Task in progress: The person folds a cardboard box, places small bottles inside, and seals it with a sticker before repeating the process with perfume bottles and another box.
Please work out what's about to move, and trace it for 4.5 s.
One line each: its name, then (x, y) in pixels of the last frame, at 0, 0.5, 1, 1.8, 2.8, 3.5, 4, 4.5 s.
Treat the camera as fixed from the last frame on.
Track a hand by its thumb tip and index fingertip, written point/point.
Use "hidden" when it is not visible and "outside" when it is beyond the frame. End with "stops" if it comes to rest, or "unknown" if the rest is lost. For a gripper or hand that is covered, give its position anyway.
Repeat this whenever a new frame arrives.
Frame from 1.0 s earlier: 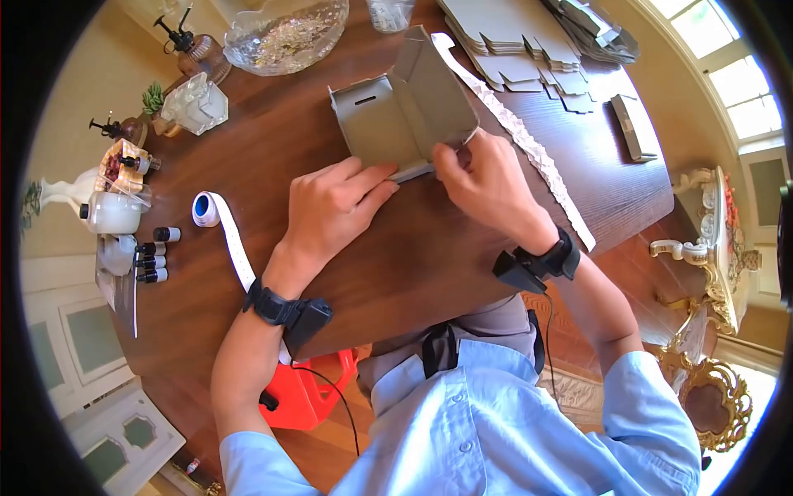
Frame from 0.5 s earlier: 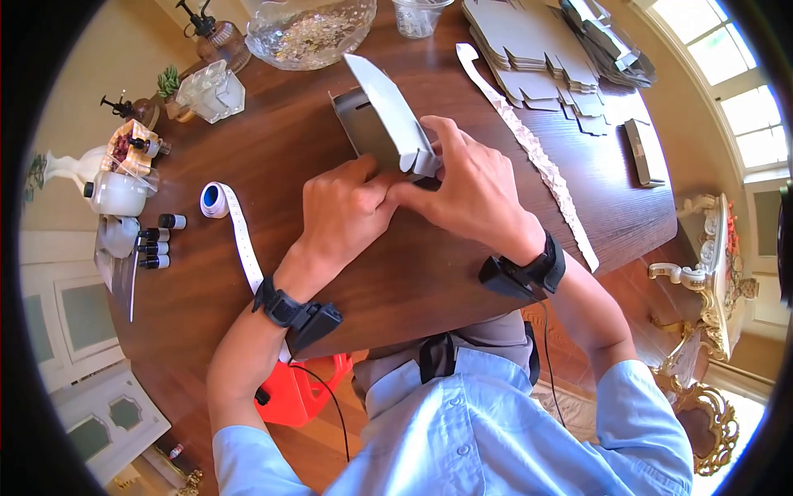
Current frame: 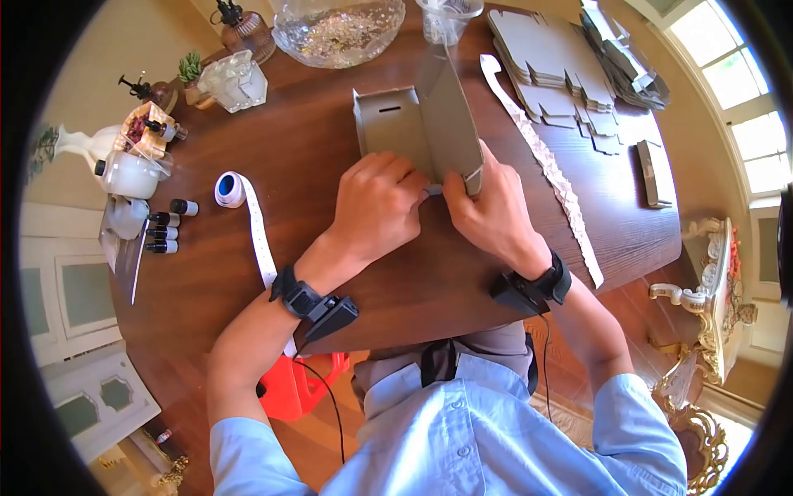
gray cardboard box with hinged lid: (415, 130) (451, 170) (428, 218) (407, 162) (404, 125) (407, 126) (382, 109) (385, 119)
left hand: (414, 192)/(421, 184) (385, 191)/(405, 185) (385, 170)/(400, 170) (371, 152)/(358, 97) (330, 151)/(369, 100) (332, 140)/(361, 112) (309, 141)/(344, 118) (350, 135)/(368, 118)
right hand: (454, 174)/(463, 165) (530, 127)/(523, 99) (456, 185)/(437, 161) (450, 114)/(452, 85) (462, 114)/(463, 109) (466, 114)/(467, 103) (462, 113)/(463, 102) (449, 110)/(453, 99)

